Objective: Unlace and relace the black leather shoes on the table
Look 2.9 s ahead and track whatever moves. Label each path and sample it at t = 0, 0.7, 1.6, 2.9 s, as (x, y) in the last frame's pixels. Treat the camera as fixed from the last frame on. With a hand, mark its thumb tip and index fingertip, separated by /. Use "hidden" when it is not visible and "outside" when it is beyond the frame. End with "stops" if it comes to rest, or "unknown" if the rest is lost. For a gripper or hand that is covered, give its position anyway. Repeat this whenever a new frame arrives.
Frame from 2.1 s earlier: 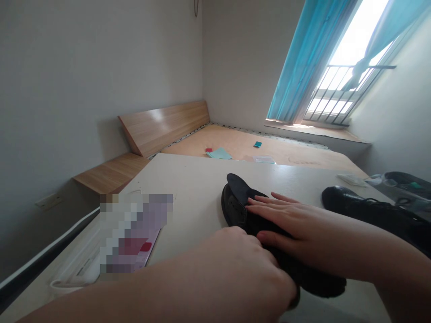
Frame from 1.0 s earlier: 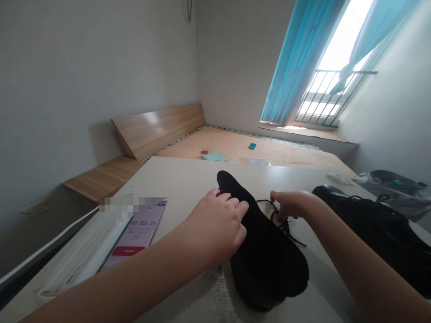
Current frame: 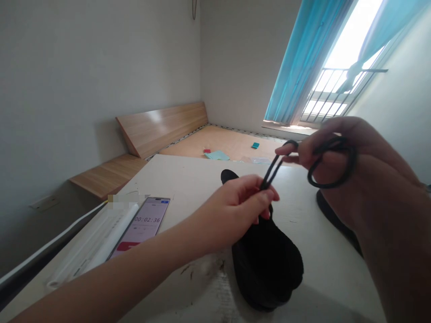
black shoelace: (306, 157) (310, 153) (282, 161) (244, 222)
left hand: (274, 194)/(277, 204) (258, 182)/(277, 171) (243, 169)/(254, 159) (241, 209)/(247, 222)
right hand: (314, 155)/(315, 141) (316, 135)/(319, 156) (292, 148)/(286, 147) (261, 222)/(255, 234)

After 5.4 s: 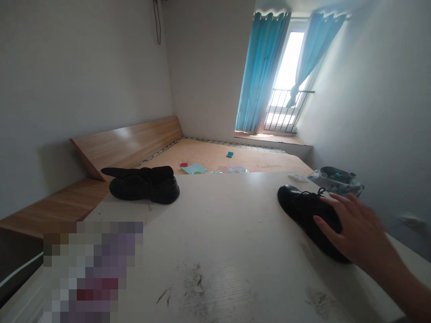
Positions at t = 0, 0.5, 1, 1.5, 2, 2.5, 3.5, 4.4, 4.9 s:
black leather shoe: (313, 218) (287, 231) (203, 268) (205, 262) (206, 259) (204, 264) (199, 260) (199, 260) (205, 265)
black shoelace: (314, 194) (285, 199) (208, 224) (208, 224) (210, 221) (221, 226) (201, 233) (202, 233) (199, 225)
right hand: (314, 217)/(314, 205) (303, 251)/(304, 243) (224, 288)/(216, 268) (213, 223)/(210, 223) (219, 223)/(218, 226) (246, 192)/(243, 198) (216, 246)/(215, 246) (216, 227)/(212, 229) (216, 228)/(219, 234)

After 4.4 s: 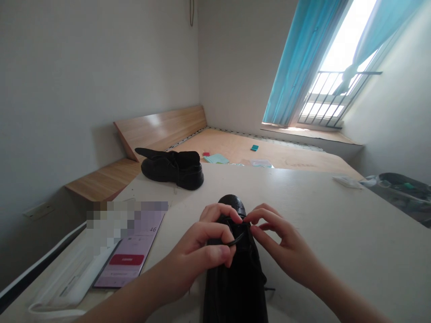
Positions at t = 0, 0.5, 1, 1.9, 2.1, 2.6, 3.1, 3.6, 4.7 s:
black leather shoe: (236, 267) (236, 268) (237, 272) (235, 270) (235, 269) (237, 274) (237, 274) (236, 276) (235, 279)
black shoelace: (239, 233) (236, 222) (239, 230) (263, 222) (254, 231) (233, 218) (230, 229) (243, 214) (235, 202)
left hand: (231, 250)/(227, 267) (224, 230)/(237, 241) (227, 227)/(229, 230) (226, 217)/(229, 222) (225, 214)/(227, 221) (211, 205)/(208, 227) (193, 218)/(204, 211) (218, 230)/(220, 239) (204, 198)/(213, 213)
right hand: (250, 227)/(245, 227) (250, 227)/(253, 235) (253, 220)/(254, 225) (323, 230)/(305, 236) (278, 305)/(265, 296) (254, 221)/(247, 223) (272, 208)/(277, 230) (256, 225)/(259, 239) (267, 205)/(261, 212)

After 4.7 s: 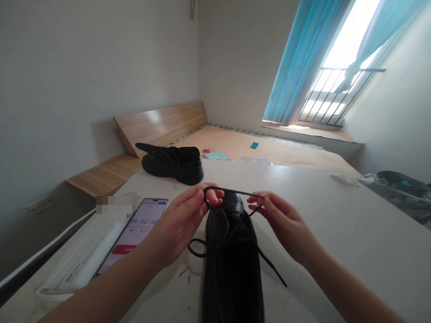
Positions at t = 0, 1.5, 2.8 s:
black shoelace: (234, 194) (255, 200) (296, 207)
left hand: (204, 189)/(212, 203) (231, 223)/(229, 241) (222, 244)/(230, 224)
right hand: (265, 198)/(259, 205) (273, 223)/(259, 216) (289, 189)/(298, 211)

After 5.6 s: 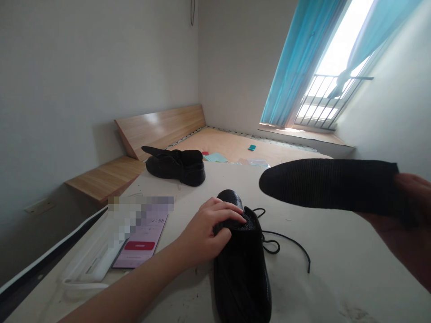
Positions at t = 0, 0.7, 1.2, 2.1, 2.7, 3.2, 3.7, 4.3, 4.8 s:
black leather shoe: (241, 260) (229, 265) (228, 265) (236, 272) (238, 277) (238, 280) (235, 280) (232, 273) (231, 273)
black insole: (337, 186) (259, 259) (248, 245) (249, 233) (251, 241) (251, 241) (251, 243) (252, 249) (252, 249)
black shoelace: (273, 240) (273, 240) (273, 240) (273, 240) (264, 224) (318, 173) (277, 147) (238, 209) hidden
left hand: (223, 231)/(247, 226) (232, 214)/(232, 228) (228, 212)/(217, 227) (232, 224)/(242, 220) (243, 262)/(245, 224) (247, 262)/(246, 224) (249, 268)/(245, 222) (224, 200)/(228, 210) (220, 200)/(224, 206)
right hand: (391, 181)/(370, 186) (248, 249)/(250, 251) (246, 240)/(233, 233) (273, 226)/(262, 205) (267, 228)/(264, 229) (329, 108)/(336, 122) (268, 104)/(270, 117) (239, 210)/(244, 223) (294, 123)/(293, 148)

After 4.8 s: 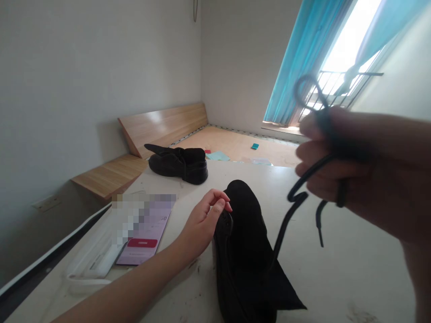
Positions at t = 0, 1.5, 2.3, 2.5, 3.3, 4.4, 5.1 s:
black leather shoe: (178, 168) (178, 168) (178, 168) (178, 168) (178, 168) (178, 168) (183, 156)
black leather shoe: (234, 274) (242, 275) (230, 213) (224, 204) (190, 183) (164, 179) (164, 179)
black insole: (174, 152) (174, 152) (174, 152) (174, 152) (174, 152) (174, 152) (191, 147)
black insole: (257, 249) (258, 239) (230, 188) (224, 181) (192, 167) (162, 161) (162, 161)
black shoelace: (179, 156) (179, 156) (179, 156) (179, 156) (179, 156) (179, 156) (191, 153)
black shoelace: (320, 157) (240, 217) (218, 190) (212, 185) (187, 170) (161, 166) (161, 166)
left hand: (223, 198)/(228, 204) (237, 218)/(239, 225) (218, 209)/(226, 192) (219, 211)/(226, 189) (221, 220)/(226, 194) (232, 236)/(234, 204) (230, 234)/(229, 202)
right hand: (307, 116)/(304, 143) (242, 293)/(307, 269) (243, 229)/(256, 211) (238, 222)/(250, 205) (212, 192)/(217, 178) (197, 162)/(198, 157) (206, 160)/(210, 158)

